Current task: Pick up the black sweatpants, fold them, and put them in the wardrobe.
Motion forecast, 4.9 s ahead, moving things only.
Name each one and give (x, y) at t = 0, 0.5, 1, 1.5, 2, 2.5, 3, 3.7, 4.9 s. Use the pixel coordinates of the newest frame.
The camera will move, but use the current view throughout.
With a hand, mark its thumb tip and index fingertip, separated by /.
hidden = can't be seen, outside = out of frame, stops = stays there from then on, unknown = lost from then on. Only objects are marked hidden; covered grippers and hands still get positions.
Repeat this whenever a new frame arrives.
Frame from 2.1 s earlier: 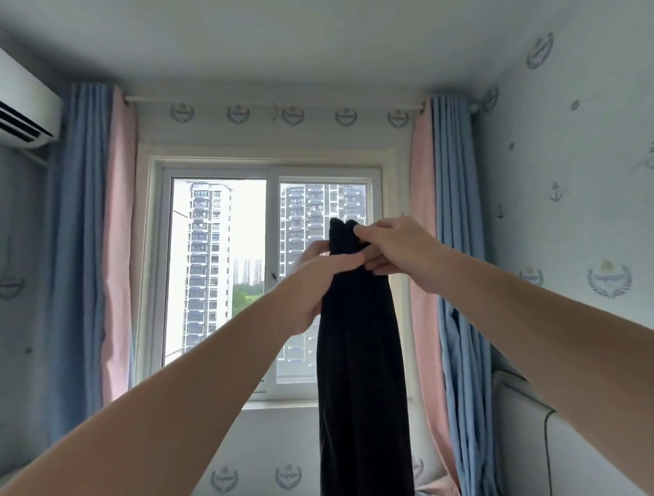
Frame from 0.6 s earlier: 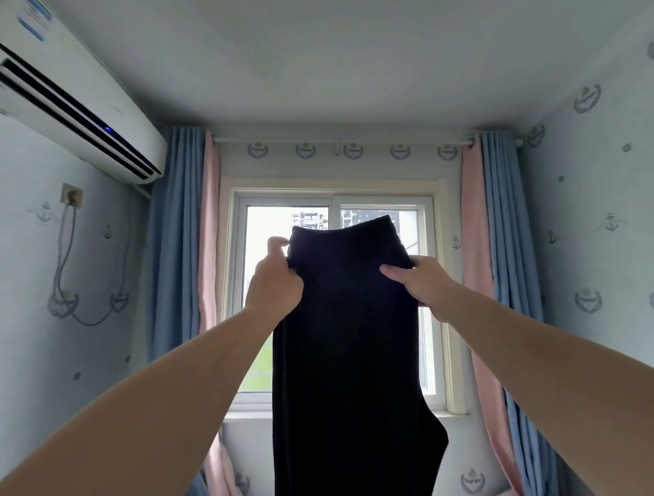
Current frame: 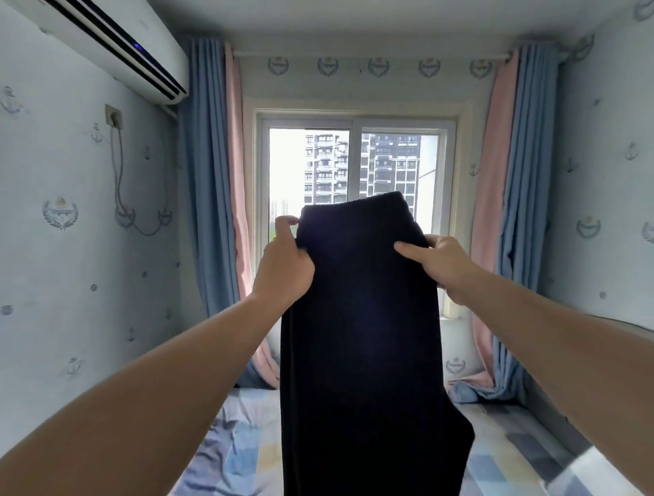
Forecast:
black sweatpants: (368, 384) (308, 432) outside outside outside outside outside outside outside
left hand: (297, 252)/(297, 221) (249, 342)/(251, 324) (234, 438)/(235, 426) outside/(238, 491) outside outside outside outside outside
right hand: (394, 244)/(401, 242) (312, 331)/(315, 330) (276, 425)/(276, 430) (271, 482)/(283, 479) outside outside outside outside outside

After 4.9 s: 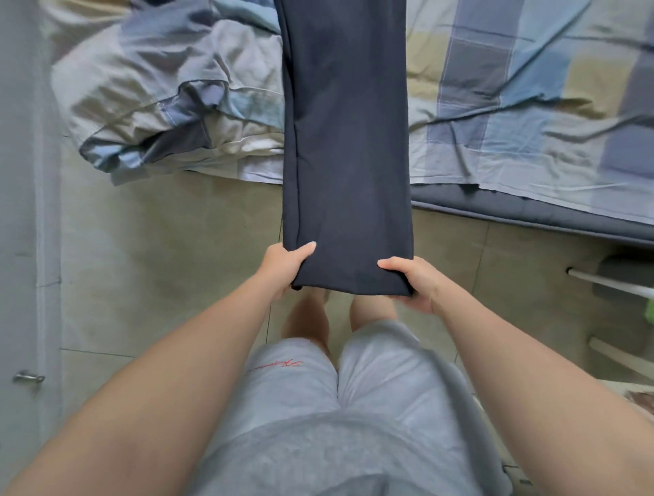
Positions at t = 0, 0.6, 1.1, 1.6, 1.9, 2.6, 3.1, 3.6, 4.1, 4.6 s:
black sweatpants: (345, 112) (329, 61) (331, 247) (331, 270) (325, 187) (324, 46) (323, 26) (323, 26) (323, 65) (324, 63)
left hand: (314, 244)/(309, 246) (269, 286)/(257, 286) (270, 467)/(261, 460) (260, 458)/(260, 458) (267, 314)/(268, 317) outside outside (299, 99)/(301, 115) (277, 173)/(254, 175) (286, 188)/(286, 188)
right hand: (376, 265)/(372, 260) (397, 290)/(400, 286) (386, 473)/(394, 461) (401, 461)/(412, 456) (424, 318)/(427, 325) outside outside (370, 91)/(358, 104) (352, 183)/(374, 191) (358, 196)/(362, 188)

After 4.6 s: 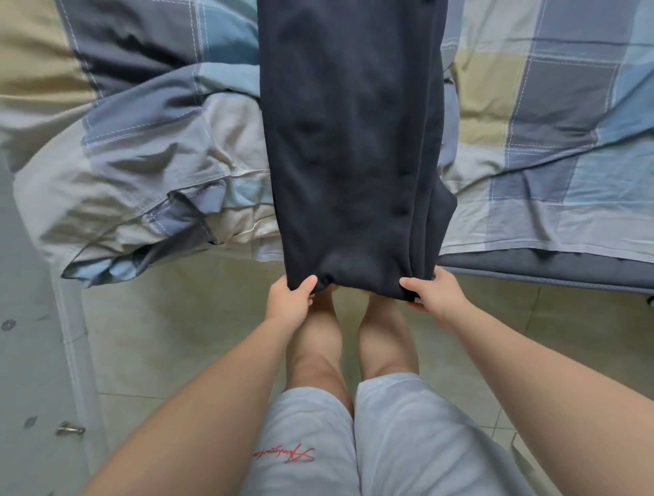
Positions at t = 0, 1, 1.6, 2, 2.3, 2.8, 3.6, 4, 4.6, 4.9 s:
black sweatpants: (354, 128) outside (359, 21) (359, 21) (364, 27) (369, 141) (645, 408) hidden outside outside
left hand: (311, 279)/(311, 279) outside (340, 10)/outside (345, 3)/outside (331, 15)/outside (327, 125)/(310, 122) (584, 322)/(492, 205) unknown
right hand: (401, 283)/(406, 271) outside (391, 9)/outside (387, 6)/outside (401, 10)/(424, 14) (414, 115)/(407, 149) outside unknown

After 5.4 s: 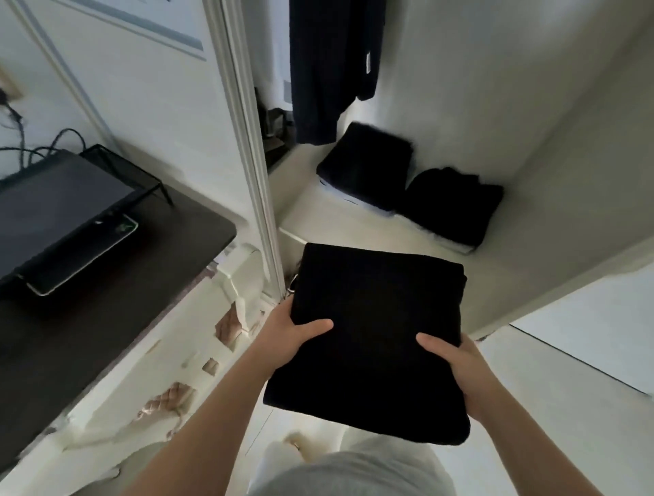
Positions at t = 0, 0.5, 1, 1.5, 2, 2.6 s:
black sweatpants: (374, 340) (391, 251) (396, 211) (380, 157) (371, 162) (372, 162)
left hand: (332, 320)/(322, 297) (361, 235)/(352, 224) (372, 195)/(367, 184) (355, 142)/(352, 132) (350, 149)/(346, 126) (372, 158)/(373, 144)
right hand: (416, 340)/(416, 321) (423, 244)/(428, 238) (417, 213)/(425, 211) (396, 155)/(402, 152) (385, 162)/(415, 157) (378, 164)/(386, 151)

